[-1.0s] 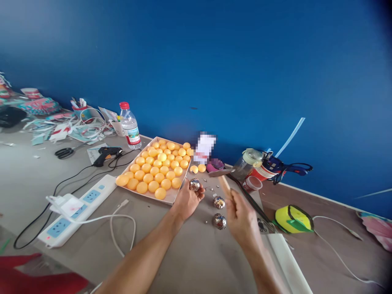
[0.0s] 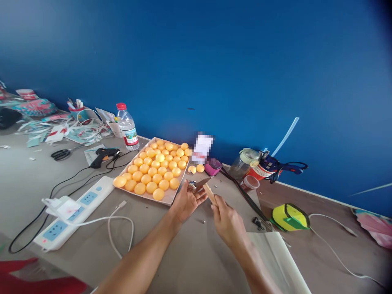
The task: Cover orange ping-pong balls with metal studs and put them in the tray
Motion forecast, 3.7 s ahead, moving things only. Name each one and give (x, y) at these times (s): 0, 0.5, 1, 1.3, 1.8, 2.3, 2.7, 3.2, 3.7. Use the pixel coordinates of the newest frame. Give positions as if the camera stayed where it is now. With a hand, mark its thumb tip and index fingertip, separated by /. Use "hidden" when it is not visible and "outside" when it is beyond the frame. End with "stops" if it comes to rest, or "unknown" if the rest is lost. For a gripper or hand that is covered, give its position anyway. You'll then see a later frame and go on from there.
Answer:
wooden-handled hammer: (213, 198) (216, 197) (225, 194) (226, 191) (223, 195) (217, 198) (220, 197) (226, 193) (215, 196)
metal-studded ball: (192, 187) (192, 183) (196, 185) (196, 186) (199, 189) (201, 192) (197, 189) (199, 189) (199, 192)
left hand: (188, 178)/(197, 185) (187, 177)/(198, 183) (193, 182)/(196, 181) (192, 180)/(197, 183) (198, 187)/(200, 181) (203, 191)/(204, 185) (206, 191)/(202, 186) (207, 194)/(205, 187) (206, 197)/(205, 188)
right hand: (219, 205)/(216, 198) (221, 205)/(216, 198) (224, 203)/(220, 194) (225, 202)/(222, 193) (225, 203)/(222, 196) (222, 205)/(218, 199) (225, 207)/(219, 198) (228, 203)/(223, 194) (224, 205)/(219, 198)

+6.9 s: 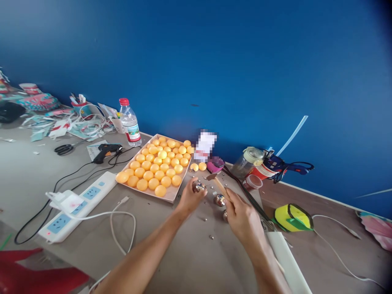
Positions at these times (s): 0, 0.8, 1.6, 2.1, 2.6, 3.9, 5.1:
wooden-handled hammer: (224, 192) (220, 195) (225, 192) (217, 194) (218, 194) (235, 192) (220, 195)
right hand: (228, 201)/(223, 190) (225, 203)/(220, 192) (226, 202)/(223, 190) (224, 203)/(220, 192) (225, 202)/(221, 193) (238, 200)/(235, 189) (223, 204)/(219, 194)

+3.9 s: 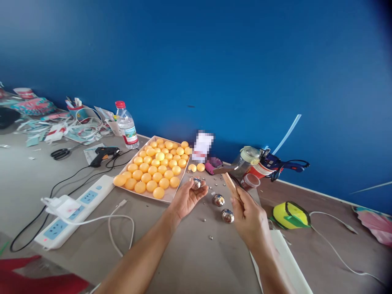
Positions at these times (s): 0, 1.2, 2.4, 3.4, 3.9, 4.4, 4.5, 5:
wooden-handled hammer: (233, 190) (218, 194) (226, 191) (230, 190) (243, 190) (242, 193) (243, 193) (248, 202)
metal-studded ball: (197, 184) (196, 182) (194, 185) (196, 185) (204, 196) (207, 202) stops
left hand: (195, 178)/(199, 179) (193, 178)/(196, 178) (190, 176)/(197, 180) (196, 179)/(198, 181) (209, 199)/(211, 194) (208, 205)/(214, 202) (207, 205)/(213, 203) (211, 204)/(214, 202)
right hand: (235, 198)/(233, 187) (221, 202)/(217, 192) (223, 201)/(220, 188) (232, 198)/(229, 187) (244, 193)/(242, 188) (244, 195)/(243, 191) (245, 196)/(244, 191) (241, 193)/(241, 187)

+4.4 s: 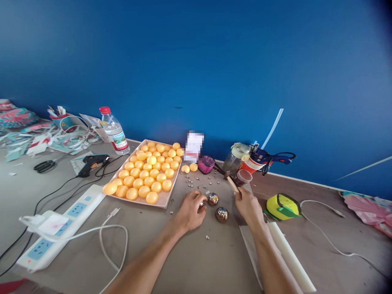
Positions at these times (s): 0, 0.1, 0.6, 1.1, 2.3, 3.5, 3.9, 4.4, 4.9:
wooden-handled hammer: (236, 190) (237, 190) (242, 200) (249, 210) stops
metal-studded ball: (201, 203) (201, 204) (201, 204) (201, 205) (202, 207) (193, 196) (190, 187) (149, 171) (152, 175)
metal-studded ball: (213, 199) (213, 199) (213, 199) (213, 199) (210, 204) (200, 189) (194, 181) (155, 166) (158, 170)
metal-studded ball: (222, 214) (222, 214) (222, 214) (222, 214) (218, 217) (227, 190) (229, 190) (228, 192) (226, 192)
left hand: (203, 207)/(208, 203) (202, 207)/(207, 204) (205, 206)/(208, 203) (205, 207)/(210, 199) (209, 211)/(214, 196) (202, 196)/(199, 184) (197, 186)/(191, 174) (154, 171)/(157, 161) (158, 175)/(160, 165)
right hand: (237, 193)/(236, 189) (239, 193)/(238, 189) (234, 191)/(234, 185) (220, 194)/(215, 192) (214, 196)/(207, 192) (222, 194)/(221, 190) stops

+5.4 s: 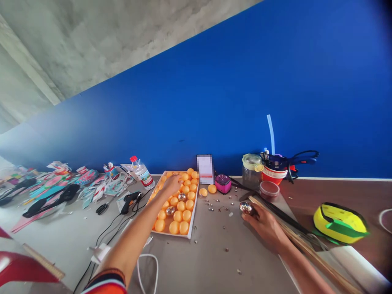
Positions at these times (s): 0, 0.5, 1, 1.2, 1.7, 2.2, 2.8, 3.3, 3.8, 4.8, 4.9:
orange ball with a few studs: hidden hidden (221, 208) (237, 229) (211, 196) (221, 205) (214, 208) (218, 213) (223, 219) stops
orange ping-pong ball: hidden hidden (215, 196) (210, 190) stops
left hand: (181, 181)/(183, 179) (185, 180)/(183, 176) (220, 211)/(218, 199) (240, 236)/(241, 222) (214, 199)/(212, 193) (224, 209)/(221, 199) (218, 213)/(214, 204) (220, 218)/(219, 207) (223, 224)/(227, 213) stops
right hand: (245, 214)/(244, 210) (246, 212)/(245, 211) (245, 213)/(244, 211) (244, 215)/(243, 208) (245, 212)/(243, 207) (245, 213)/(243, 207) (244, 213)/(244, 208) (243, 212)/(243, 206) (241, 213)/(241, 207) (239, 217)/(237, 205) (237, 217)/(237, 205)

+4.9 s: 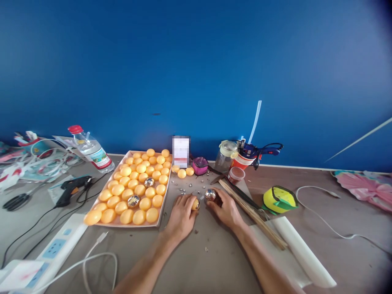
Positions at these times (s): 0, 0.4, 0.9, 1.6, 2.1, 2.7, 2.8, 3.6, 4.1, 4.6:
wooden-handled hammer: (247, 207) (247, 207) (247, 207) (247, 207) (241, 201) (215, 198) (208, 199) (211, 190) (208, 195) (195, 207)
metal-studded ball: (210, 194) (213, 192) (208, 195) (198, 206) (178, 193) (178, 192) (178, 193) (178, 194) (177, 194) (175, 197)
orange ball with a few studs: (195, 203) (195, 202) hidden hidden (186, 203) stops
left hand: (194, 210)/(199, 198) (197, 208)/(197, 197) (187, 208)/(195, 196) (201, 208)/(203, 199) (170, 187)/(183, 189) (173, 187)/(182, 191) (173, 187)/(181, 192) (173, 187)/(179, 195) stops
right hand: (209, 201)/(209, 190) (213, 196)/(210, 197) (207, 203)/(207, 190) (200, 216)/(199, 197) (230, 195)/(232, 192) (215, 199)/(211, 198) (210, 202)/(207, 204) (210, 194)/(211, 198) (204, 206)/(204, 211) (200, 210)/(199, 209)

